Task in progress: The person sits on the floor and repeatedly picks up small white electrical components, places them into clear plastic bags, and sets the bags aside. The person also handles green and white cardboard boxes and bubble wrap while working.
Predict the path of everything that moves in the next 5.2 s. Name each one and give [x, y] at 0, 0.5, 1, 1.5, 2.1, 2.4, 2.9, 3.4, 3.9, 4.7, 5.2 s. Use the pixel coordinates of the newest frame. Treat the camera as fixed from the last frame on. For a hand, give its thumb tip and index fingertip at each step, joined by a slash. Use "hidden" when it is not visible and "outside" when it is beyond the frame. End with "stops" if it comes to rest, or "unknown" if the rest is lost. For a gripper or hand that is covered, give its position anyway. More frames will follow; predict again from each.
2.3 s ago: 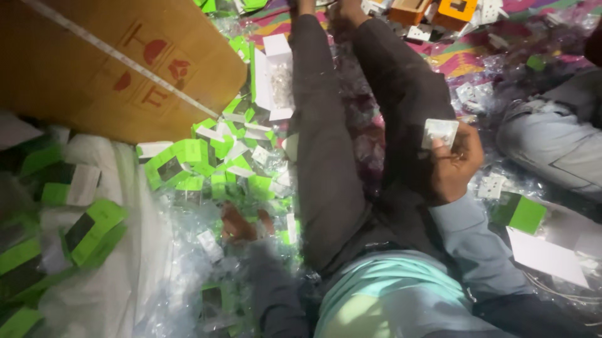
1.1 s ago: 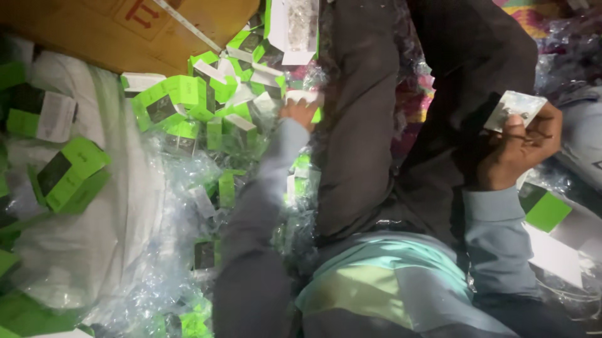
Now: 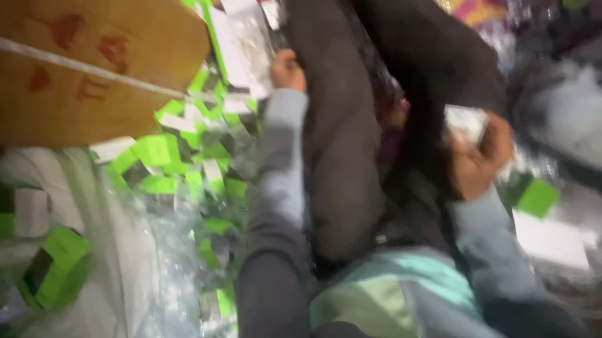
white socket module: [465, 125] [491, 108] [476, 118] [422, 267] [356, 196] [346, 193] [281, 208] [360, 124] [343, 165] [242, 235] [353, 151]
white socket module: [273, 13] outside [253, 8] [494, 157] [486, 198] [471, 191] [457, 198] [457, 198] hidden hidden hidden
thin metal tool: hidden hidden hidden hidden hidden hidden hidden hidden [376, 156] [251, 228] hidden
left hand: [289, 50]/[291, 39] outside [269, 6]/outside [499, 159]/[512, 132] [475, 181]/[482, 166] [487, 180]/[493, 164] [443, 149]/[447, 135] [354, 107]/[357, 101] [329, 155]/[334, 154] [251, 226]/[245, 224] [328, 139]/[342, 142]
right hand: [461, 132]/[478, 119] [494, 112]/[518, 105] [482, 123]/[489, 115] [415, 265]/[435, 243] [359, 200]/[350, 184] [347, 201]/[341, 186] [299, 217]/[292, 195] [361, 139]/[364, 115] [387, 173]/[385, 153] [271, 236]/[264, 227] [384, 186]/[374, 171]

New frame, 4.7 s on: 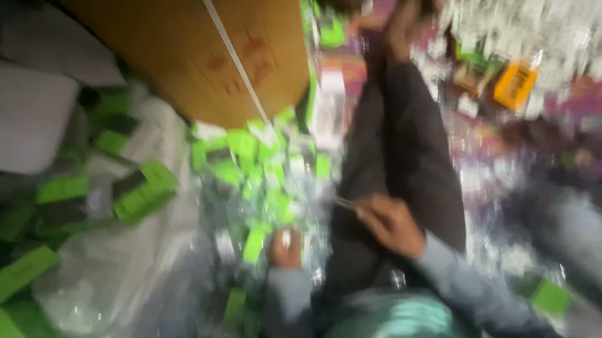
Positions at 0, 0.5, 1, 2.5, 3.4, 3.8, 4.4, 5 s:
white socket module: [286, 239] [412, 193] [419, 186] [422, 193] [429, 186] [444, 188] [430, 186] [432, 189]
thin metal tool: [344, 203] hidden hidden [442, 181] [464, 178] [466, 175] [470, 171] [462, 173]
left hand: [298, 233]/[291, 231] [396, 176]/[404, 184] [414, 167]/[421, 180] [417, 171]/[421, 184] [445, 189]/[433, 174] [448, 191]/[442, 172] [425, 185]/[418, 173] [429, 183]/[429, 178]
right hand: [360, 214]/[356, 205] [443, 219]/[441, 200] [443, 217]/[436, 197] [444, 197]/[445, 191] [464, 188]/[462, 184] [467, 183]/[459, 184] [458, 187]/[462, 181] [449, 186]/[448, 190]

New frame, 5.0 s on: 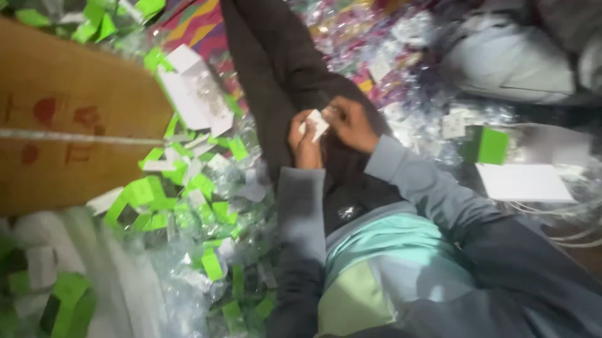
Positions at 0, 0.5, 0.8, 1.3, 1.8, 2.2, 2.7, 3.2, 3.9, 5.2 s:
white socket module: [315, 125] [315, 134] [312, 138] [315, 135] [323, 139] [273, 128] [288, 138] [307, 149] [339, 160] hidden
clear plastic bag: hidden [321, 123] [319, 119] [317, 121] [334, 102] [400, 77] hidden hidden hidden hidden
left hand: [310, 120]/[311, 112] [307, 120]/[308, 126] [307, 134]/[306, 124] [317, 124]/[308, 108] [325, 142]/[324, 114] [269, 123]/[265, 107] [193, 100]/[207, 105] [309, 144]/[301, 124] [339, 155]/[342, 144] [335, 134]/[341, 122]
right hand: [326, 114]/[328, 117] [322, 112]/[324, 117] [327, 101]/[329, 108] [318, 118]/[321, 110] [334, 100]/[337, 106] [398, 84]/[401, 91] [391, 102]/[395, 105] [399, 132]/[402, 97] [366, 7]/[377, 4] [381, 89]/[391, 54]

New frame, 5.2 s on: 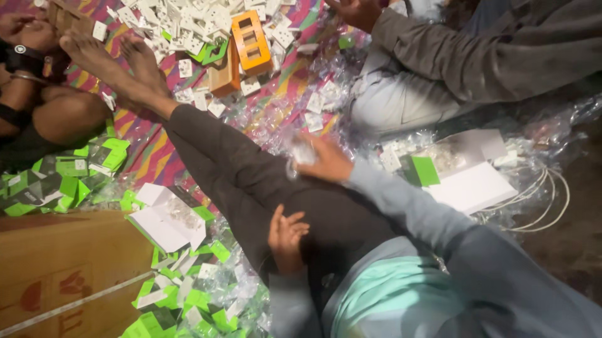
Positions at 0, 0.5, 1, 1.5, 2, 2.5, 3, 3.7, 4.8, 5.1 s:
white socket module: [303, 152] [287, 215] [287, 217] [266, 231] [267, 239] [274, 228] [273, 228] [267, 233] [257, 240] [257, 243]
thin metal tool: hidden hidden [287, 196] hidden hidden hidden hidden [270, 225] [265, 230] [264, 231]
clear plastic bag: [293, 167] [242, 216] stops
left hand: [282, 218]/[286, 203] [275, 208]/[277, 199] [265, 212]/[274, 205] [243, 233]/[260, 222] [246, 230]/[267, 220] [245, 232]/[267, 220] [245, 230]/[267, 219] [249, 222]/[259, 224] [252, 231]/[251, 226] [252, 229]/[248, 223]
right hand: [298, 172]/[296, 142] [334, 190]/[332, 160] [318, 199]/[291, 192] [295, 249]/[276, 245] [284, 244]/[283, 238] [295, 241]/[300, 236] [286, 234]/[289, 229] [278, 235]/[279, 229] [265, 232]/[271, 224] [271, 242]/[274, 234]

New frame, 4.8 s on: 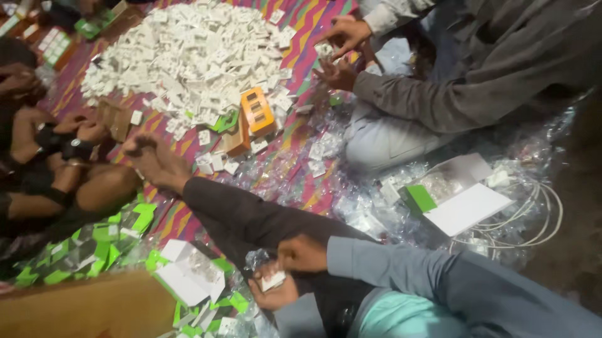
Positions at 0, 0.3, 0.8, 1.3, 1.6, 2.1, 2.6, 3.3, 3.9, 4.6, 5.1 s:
white socket module: [273, 280] [273, 282] [276, 264] [282, 270] [276, 270] [282, 274] [282, 267] [275, 267] [276, 264] stops
thin metal tool: [279, 266] [278, 267] [271, 244] [268, 246] [269, 253] [267, 253] [270, 246] [273, 237] [268, 238] [278, 228] hidden
left hand: [268, 271]/[266, 266] [268, 268]/[264, 264] [275, 262]/[267, 256] [271, 262]/[274, 261] [265, 267]/[271, 259] [269, 266]/[275, 263] [284, 264]/[275, 259] [266, 268]/[269, 257] [279, 266]/[268, 256] stops
right hand: [279, 266]/[284, 259] [286, 278]/[288, 271] [284, 255]/[278, 251] [281, 255]/[274, 247] [276, 266]/[271, 255] [276, 263]/[279, 258] [272, 248]/[274, 247] [268, 249]/[271, 250] [272, 253]/[276, 250] [276, 240]/[280, 244] [274, 242]/[278, 243]

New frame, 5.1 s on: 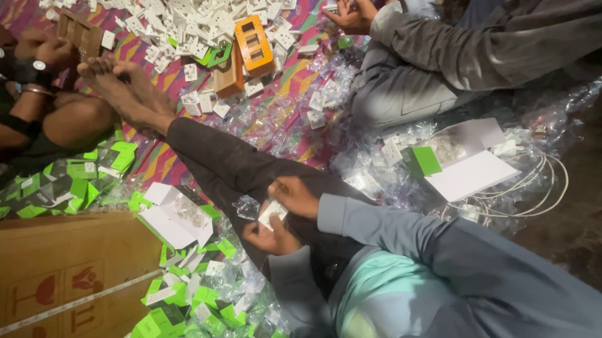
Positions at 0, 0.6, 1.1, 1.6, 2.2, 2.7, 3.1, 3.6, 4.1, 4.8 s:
white socket module: [273, 215] [260, 216] [264, 216] [261, 219] [270, 218] [263, 221] [278, 223] [273, 233] [284, 225] [267, 221]
clear plastic bag: [272, 207] [261, 212] [264, 211] [259, 213] [254, 188] [294, 172] hidden hidden hidden hidden
left hand: [272, 216]/[254, 219] [257, 222]/[251, 213] [261, 219]/[251, 210] [259, 223]/[247, 214] [267, 221]/[251, 210] [258, 222]/[252, 214] [268, 220]/[271, 219] [257, 224]/[273, 224] [263, 217]/[277, 214] [262, 221]/[263, 217]
right hand: [269, 193]/[273, 195] [269, 224]/[267, 213] [269, 201]/[266, 196] [260, 222]/[254, 206] [265, 186]/[267, 190] [308, 175]/[307, 151] [286, 217]/[279, 210] [278, 235]/[277, 230] [246, 259]/[246, 252] [269, 193]/[270, 189]

